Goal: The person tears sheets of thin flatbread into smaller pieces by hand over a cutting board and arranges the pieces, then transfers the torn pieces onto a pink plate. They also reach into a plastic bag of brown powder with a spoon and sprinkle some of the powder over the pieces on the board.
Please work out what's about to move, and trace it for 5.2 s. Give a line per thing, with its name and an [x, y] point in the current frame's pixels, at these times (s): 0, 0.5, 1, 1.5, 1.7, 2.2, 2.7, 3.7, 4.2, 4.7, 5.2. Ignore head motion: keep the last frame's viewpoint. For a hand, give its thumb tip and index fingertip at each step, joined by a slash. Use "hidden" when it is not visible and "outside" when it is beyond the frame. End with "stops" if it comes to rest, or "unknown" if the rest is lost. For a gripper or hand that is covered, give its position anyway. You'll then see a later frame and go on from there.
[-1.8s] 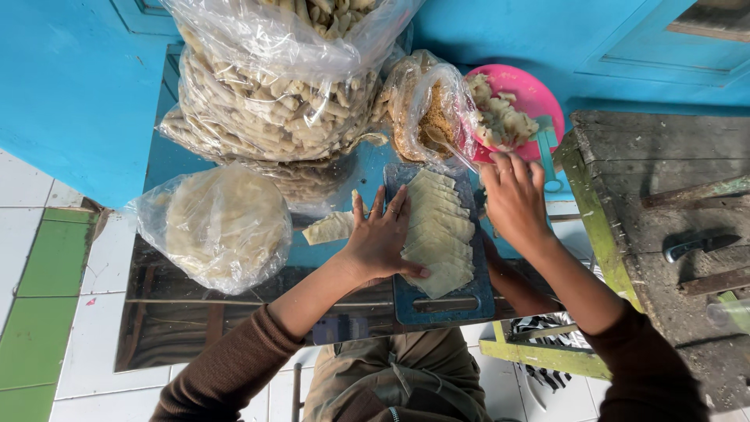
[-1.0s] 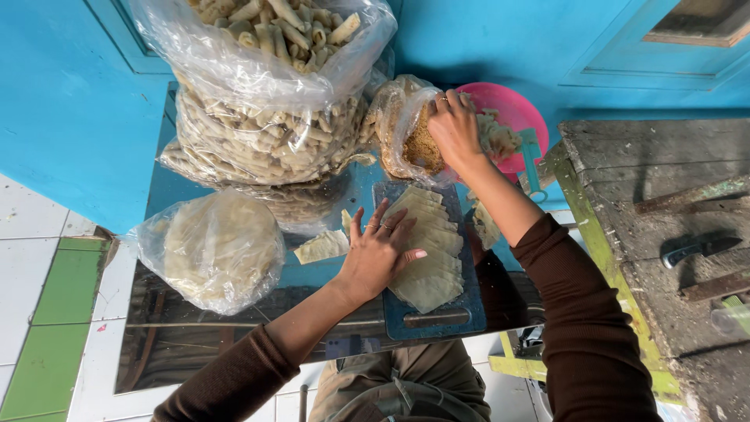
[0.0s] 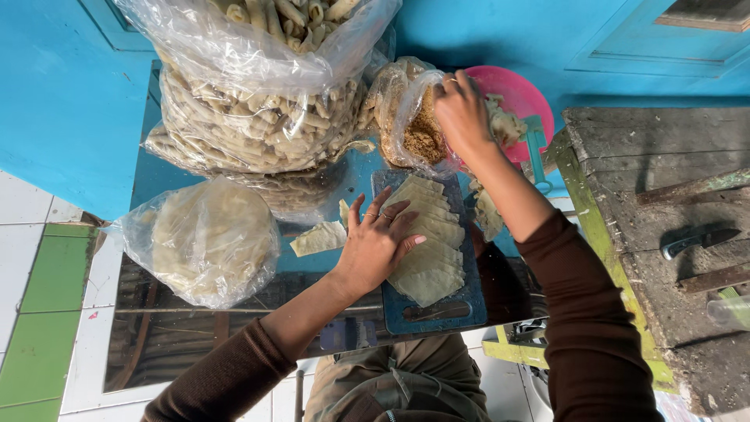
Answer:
clear plastic spoon: [437, 133] [437, 128] [435, 141] [432, 138] [435, 136] [447, 129] [440, 139] [439, 136] [448, 246] [443, 277] [453, 276]
left hand: [421, 242]/[414, 214] [423, 240]/[415, 214] [420, 242]/[413, 217] [417, 242]/[411, 220] [415, 245]/[411, 223] [414, 243]/[414, 223] [414, 246]/[416, 226] [408, 237]/[410, 220] [413, 295]/[402, 275] [430, 284]/[411, 264] [434, 289]/[409, 265]
right hand: [445, 91]/[436, 73] [463, 142]/[438, 123] [462, 149]/[460, 145] [462, 146]/[455, 137] [463, 144]/[457, 135] [478, 141]/[474, 134] [470, 146]/[463, 138] [468, 143]/[460, 137] [491, 256]/[482, 246] [485, 284]/[480, 271] [494, 287]/[491, 276]

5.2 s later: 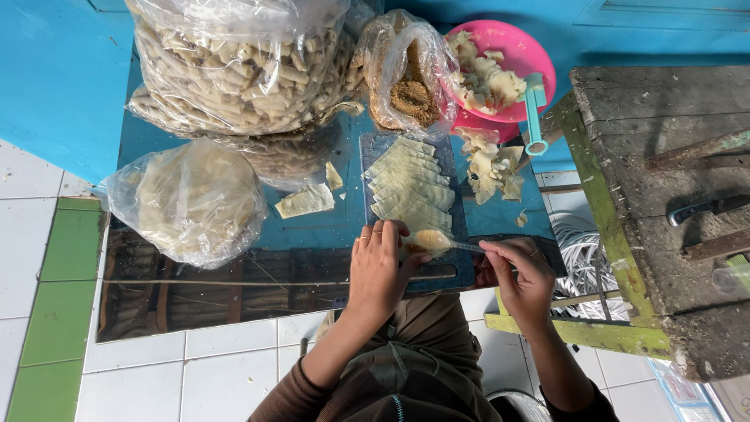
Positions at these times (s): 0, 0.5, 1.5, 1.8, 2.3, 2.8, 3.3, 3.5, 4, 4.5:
clear plastic spoon: [445, 243] [455, 164] [431, 120] stops
thin flatbread piece: [424, 237] [417, 245] [417, 246] [419, 248] [412, 250] [412, 244] [412, 248] [415, 246] [411, 245] [411, 231]
left hand: [427, 256]/[402, 232] [398, 248]/[383, 242] [399, 258]/[390, 247] [407, 269]/[394, 247] [404, 265]/[407, 255] [407, 245]/[401, 242] [396, 261]/[407, 242] [404, 250]/[405, 241] [401, 247]/[399, 243] [399, 229]/[392, 212]
right hand: [489, 255]/[486, 244] [503, 178]/[502, 170] [441, 245]/[448, 232] [435, 244]/[447, 231] [426, 266]/[427, 246] [420, 244]/[422, 229] [430, 260]/[425, 243] [427, 246]/[425, 235] [424, 250]/[422, 241] [428, 240]/[422, 230]

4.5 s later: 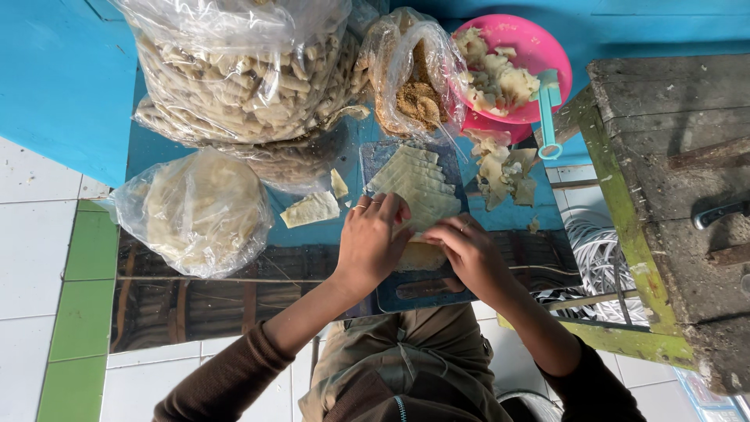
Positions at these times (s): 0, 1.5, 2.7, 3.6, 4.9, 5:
clear plastic spoon: [438, 122] hidden [442, 118] [442, 124] [442, 247] [434, 263]
left hand: [408, 233]/[400, 216] [408, 250]/[401, 237] [400, 273]/[398, 251] [397, 280]/[400, 256] [389, 279]/[388, 250] [391, 277]/[389, 248]
right hand: [438, 244]/[430, 234] [378, 50]/[379, 20] [457, 131]/[455, 122] [457, 135]/[453, 128] [474, 258]/[463, 247] [464, 275]/[454, 264]

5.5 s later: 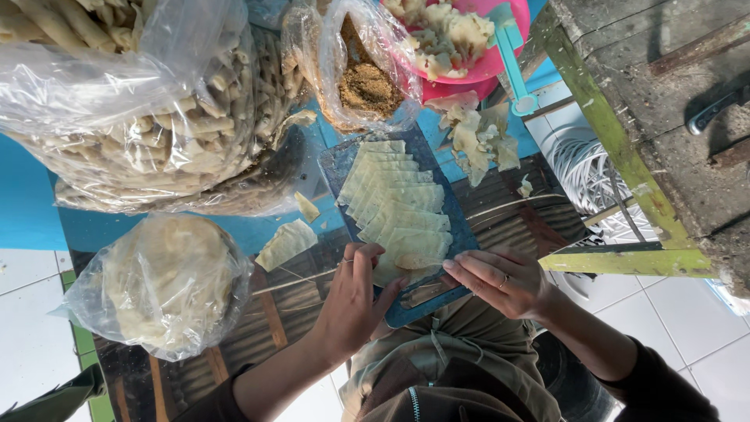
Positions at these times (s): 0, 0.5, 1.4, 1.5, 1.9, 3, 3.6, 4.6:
clear plastic spoon: [427, 266] [437, 255] [386, 97] stops
left hand: [403, 283]/[380, 248] [406, 281]/[383, 253] [411, 295]/[399, 262] [408, 293]/[402, 266] [401, 302]/[406, 277] [412, 272]/[402, 261] [406, 274]/[403, 263] [404, 273]/[402, 262]
right hand: [464, 276]/[453, 264] [474, 250]/[462, 244] [446, 250]/[459, 224] [444, 251]/[455, 229] [446, 256]/[459, 230] [425, 256]/[418, 235] [435, 254]/[432, 246] [433, 264]/[425, 250]

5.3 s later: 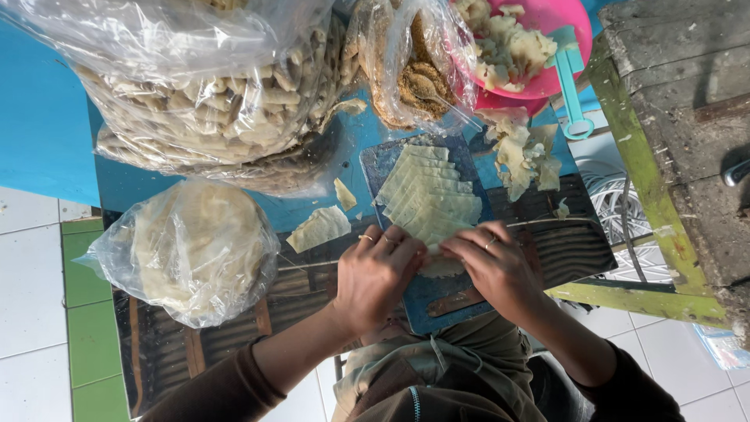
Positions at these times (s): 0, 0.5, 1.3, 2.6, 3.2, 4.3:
clear plastic spoon: [441, 98] [441, 98] [441, 98] [441, 98] [442, 92] [470, 192]
thin flatbread piece: [434, 247] [428, 238] outside hidden hidden hidden
left hand: [419, 260]/[417, 251] [424, 254]/[407, 239] [427, 246]/[412, 237] [432, 253]/[425, 233] [423, 252]/[417, 235] [427, 263]/[418, 234]
right hand: [462, 259]/[448, 244] [471, 247]/[445, 232] outside outside [463, 112]/[461, 97] [510, 207]/[502, 192]

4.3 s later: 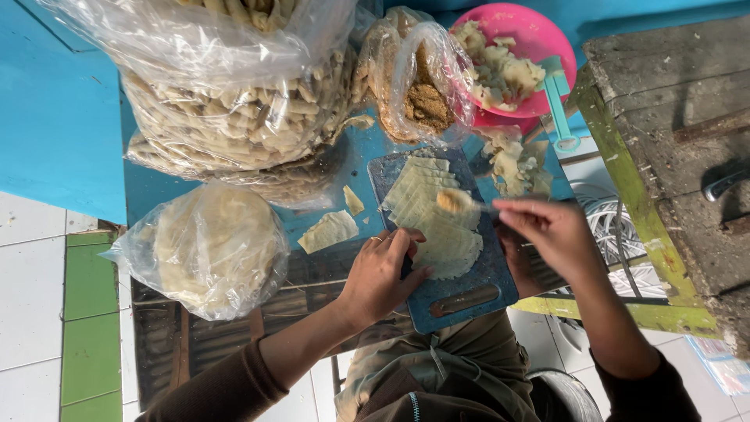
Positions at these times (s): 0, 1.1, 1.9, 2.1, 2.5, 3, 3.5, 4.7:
clear plastic spoon: [469, 205] [439, 118] stops
left hand: [429, 271]/[420, 242] [430, 285]/[430, 248] [432, 278]/[432, 267] [429, 279]/[435, 265] [421, 284]/[433, 267] [428, 274]/[431, 263] [434, 263]/[435, 256] [428, 251]/[424, 245]
right hand: [507, 219]/[499, 205] [458, 147]/[459, 106] [463, 266]/[474, 260] [467, 261]/[475, 252] [465, 266]/[464, 256] [449, 285]/[450, 260] [445, 253]/[454, 235] [461, 253]/[450, 238]

